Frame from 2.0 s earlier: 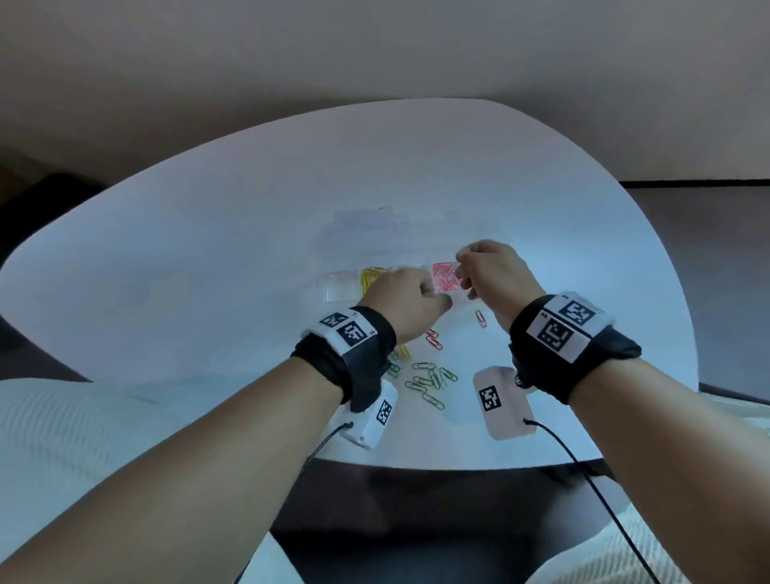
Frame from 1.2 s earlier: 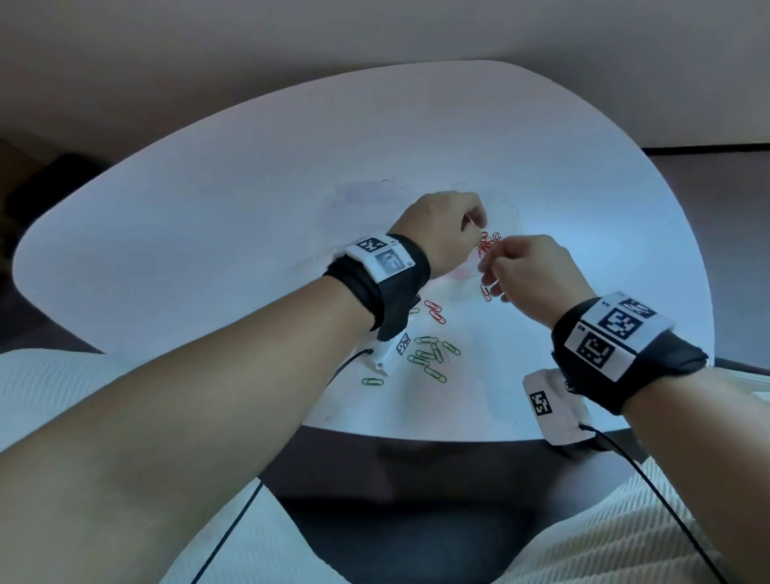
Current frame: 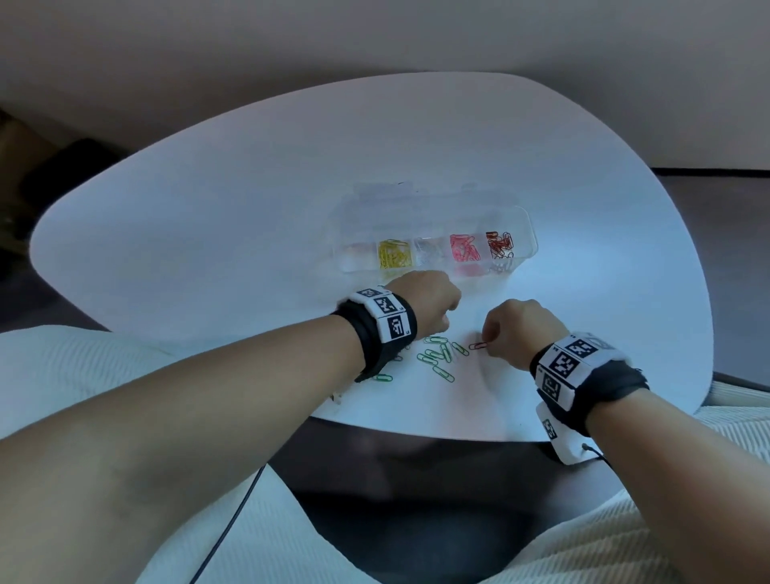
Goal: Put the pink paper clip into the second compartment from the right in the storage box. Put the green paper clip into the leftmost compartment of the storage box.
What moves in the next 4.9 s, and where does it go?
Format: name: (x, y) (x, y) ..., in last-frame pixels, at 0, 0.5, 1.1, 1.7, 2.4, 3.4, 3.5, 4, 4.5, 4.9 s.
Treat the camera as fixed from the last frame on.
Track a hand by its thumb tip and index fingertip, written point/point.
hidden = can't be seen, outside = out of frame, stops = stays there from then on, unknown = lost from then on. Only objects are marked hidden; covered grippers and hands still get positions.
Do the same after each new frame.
red paper clip: (447, 319) (447, 319) (439, 315) (430, 311) hidden hidden hidden hidden hidden hidden
left hand: (444, 312)/(448, 305) (347, 264)/(362, 268) (349, 297)/(355, 297) (348, 303)/(350, 301) (363, 303)/(347, 311) (498, 231)/(508, 229) (508, 221)/(519, 213) (439, 253)/(462, 250) (390, 377)/(397, 367) (370, 380)/(378, 386)
right hand: (493, 345)/(484, 342) (473, 356)/(474, 359) (439, 317)/(449, 326) (429, 314)/(428, 323) (450, 307)/(467, 319) (523, 187)/(517, 198) (552, 185)/(551, 182) (510, 267)/(484, 264) (464, 347)/(457, 336) (463, 346)/(463, 339)

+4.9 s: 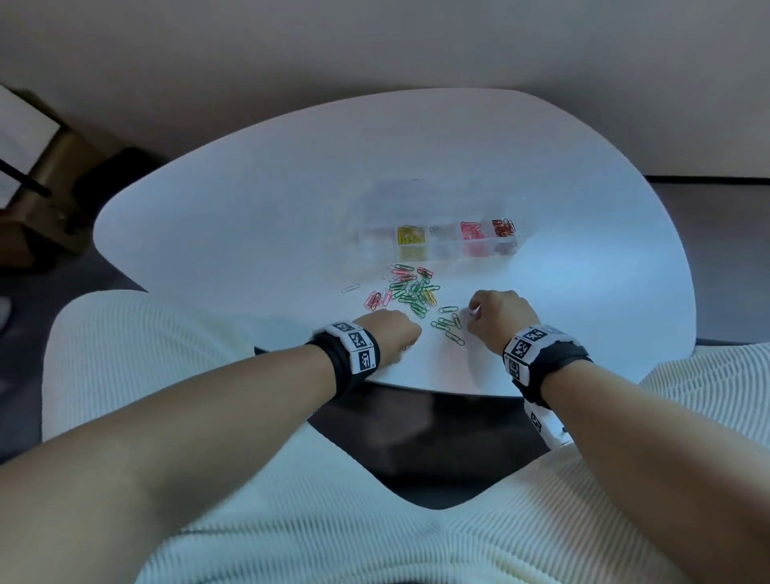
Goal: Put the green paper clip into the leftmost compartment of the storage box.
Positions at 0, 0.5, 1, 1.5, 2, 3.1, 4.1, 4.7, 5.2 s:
left hand: (391, 341)/(397, 346) (383, 290)/(380, 299) (407, 323)/(408, 319) (428, 264)/(408, 284) (424, 283)/(437, 285) (447, 320)/(431, 333) (413, 308)/(431, 308) (414, 305)/(413, 298) (411, 285)/(406, 292)
right hand: (472, 314)/(472, 309) (462, 313)/(464, 329) (456, 342)/(464, 336) (458, 322)/(465, 335) (466, 304)/(465, 308) (458, 271)/(475, 286) (475, 290)/(477, 285) (456, 262)/(478, 279) (441, 324)/(441, 321)

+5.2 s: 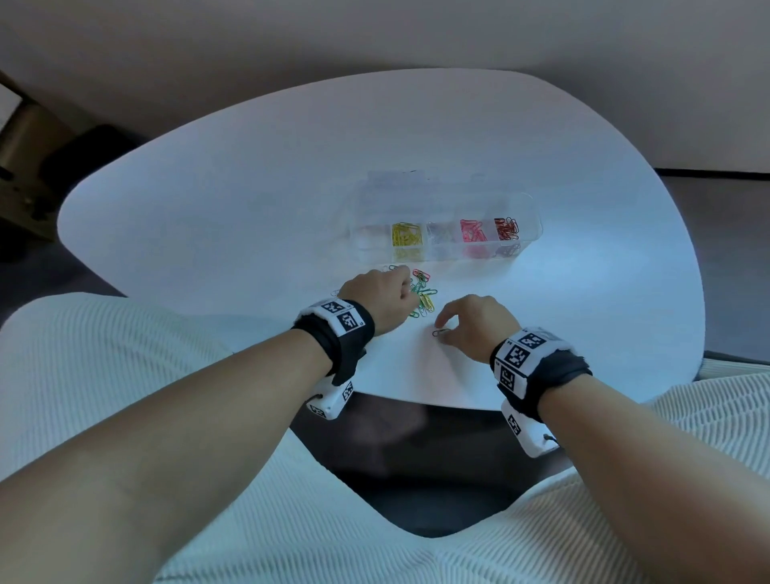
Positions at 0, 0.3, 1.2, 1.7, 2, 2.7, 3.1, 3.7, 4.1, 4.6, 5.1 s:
left hand: (406, 292)/(401, 299) (403, 265)/(389, 287) (408, 308)/(409, 309) (410, 318)/(409, 311) (411, 324)/(405, 317) (354, 201)/(365, 206) (359, 191)/(365, 207) (364, 210)/(376, 212) (358, 296)/(363, 294) (379, 325)/(391, 325) (343, 288)/(349, 287)
right hand: (437, 333)/(438, 329) (432, 340)/(441, 336) (456, 307)/(467, 305) (430, 264)/(451, 279) (416, 266)/(431, 283) (372, 171)/(372, 200) (384, 163)/(368, 197) (425, 259)/(415, 263) (404, 348)/(387, 345) (475, 338)/(465, 332) (452, 340)/(448, 338)

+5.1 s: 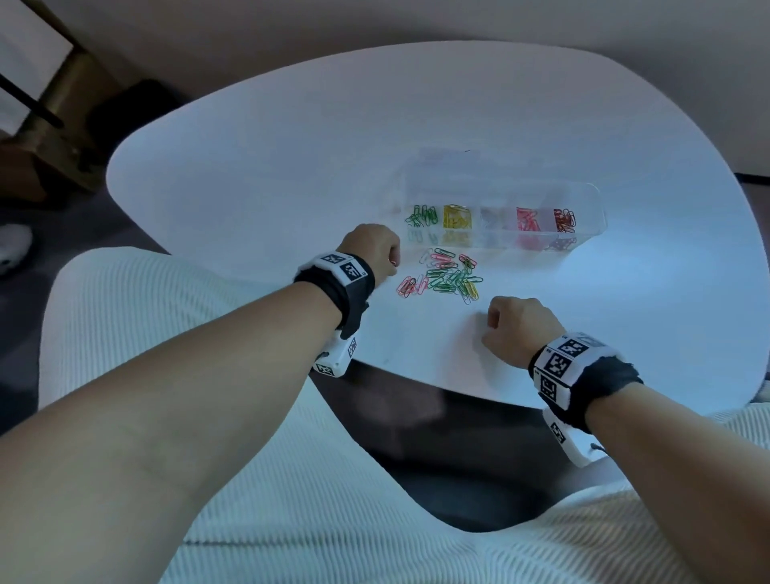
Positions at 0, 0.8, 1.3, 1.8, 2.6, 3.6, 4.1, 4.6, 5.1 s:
left hand: (388, 267)/(395, 267) (401, 234)/(416, 239) (409, 259)/(409, 270) (405, 271)/(404, 264) (420, 239)/(414, 248) (450, 245)/(457, 262) (494, 163)/(510, 178) (512, 184)/(521, 194) (452, 272)/(459, 275)
right hand: (497, 332)/(492, 329) (436, 253)/(420, 248) (446, 261)/(448, 273) (436, 265)/(444, 265) (490, 274)/(502, 275) (499, 286)/(510, 281) (505, 191)/(494, 172) (574, 184)/(562, 184) (493, 296)/(476, 285)

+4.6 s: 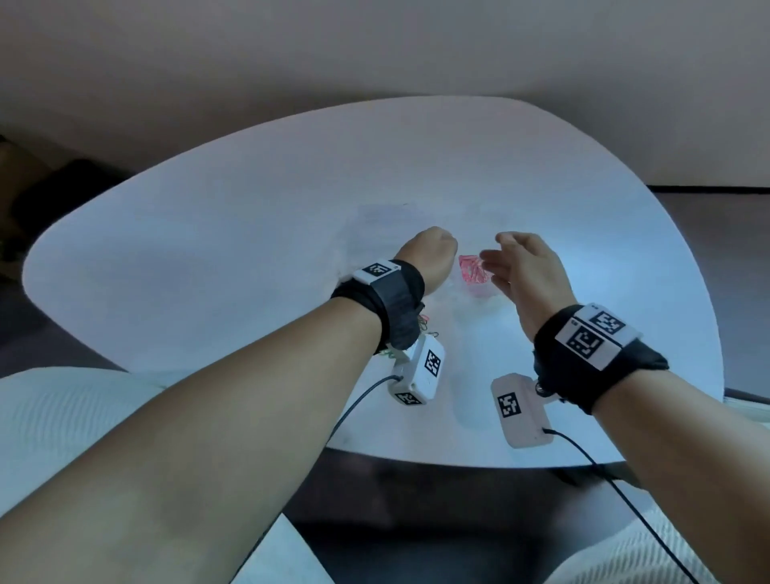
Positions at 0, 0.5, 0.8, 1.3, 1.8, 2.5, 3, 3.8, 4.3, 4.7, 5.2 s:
left hand: (446, 242)/(455, 252) (399, 338)/(407, 340) (414, 346)/(419, 334) (432, 343)/(431, 333) (404, 317)/(411, 311) (353, 319)/(366, 323) (386, 264)/(405, 280) (413, 306)/(414, 306) (394, 354)/(404, 344) (384, 346)/(399, 318) (376, 353)/(385, 359)
right hand: (505, 237)/(494, 236) (447, 354)/(430, 343) (430, 358)/(436, 362) (458, 344)/(460, 348) (460, 320)/(461, 340) (448, 320)/(433, 326) (459, 289)/(429, 288) (470, 326)/(443, 330) (458, 342)/(446, 325) (474, 346)/(461, 351) (423, 363)/(424, 358)

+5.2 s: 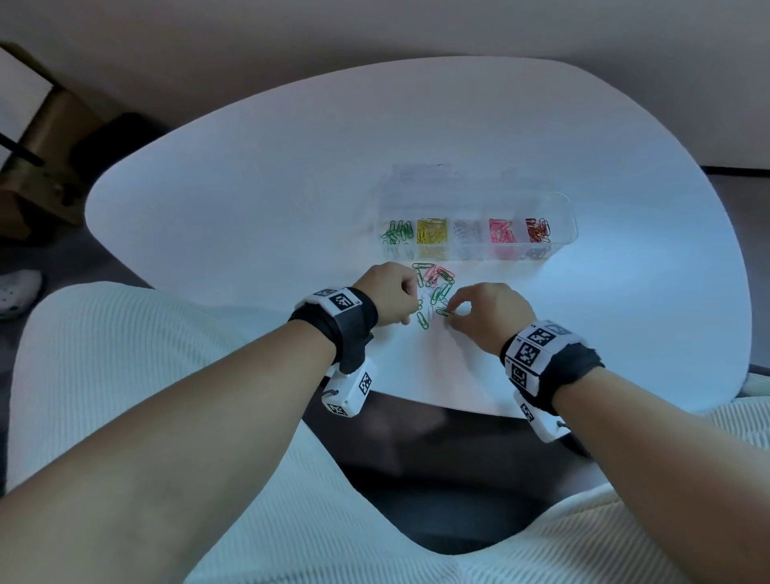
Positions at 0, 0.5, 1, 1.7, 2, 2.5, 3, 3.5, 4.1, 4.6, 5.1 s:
left hand: (403, 300)/(411, 306) (403, 311)/(413, 309) (424, 317)/(421, 316) (409, 250)/(398, 271) (417, 278)/(415, 286) (414, 303)/(411, 300) (424, 302)/(411, 299) (406, 239)/(405, 243) (371, 212)/(395, 209) (414, 191)/(423, 186) (425, 310)/(437, 301)
right hand: (447, 315)/(448, 311) (476, 288)/(474, 302) (445, 288)/(444, 291) (458, 282)/(467, 292) (471, 279)/(479, 278) (463, 289)/(462, 292) (461, 293)/(473, 298) (458, 250)/(471, 244) (407, 170)/(390, 200) (466, 190)/(452, 203) (451, 279)/(447, 267)

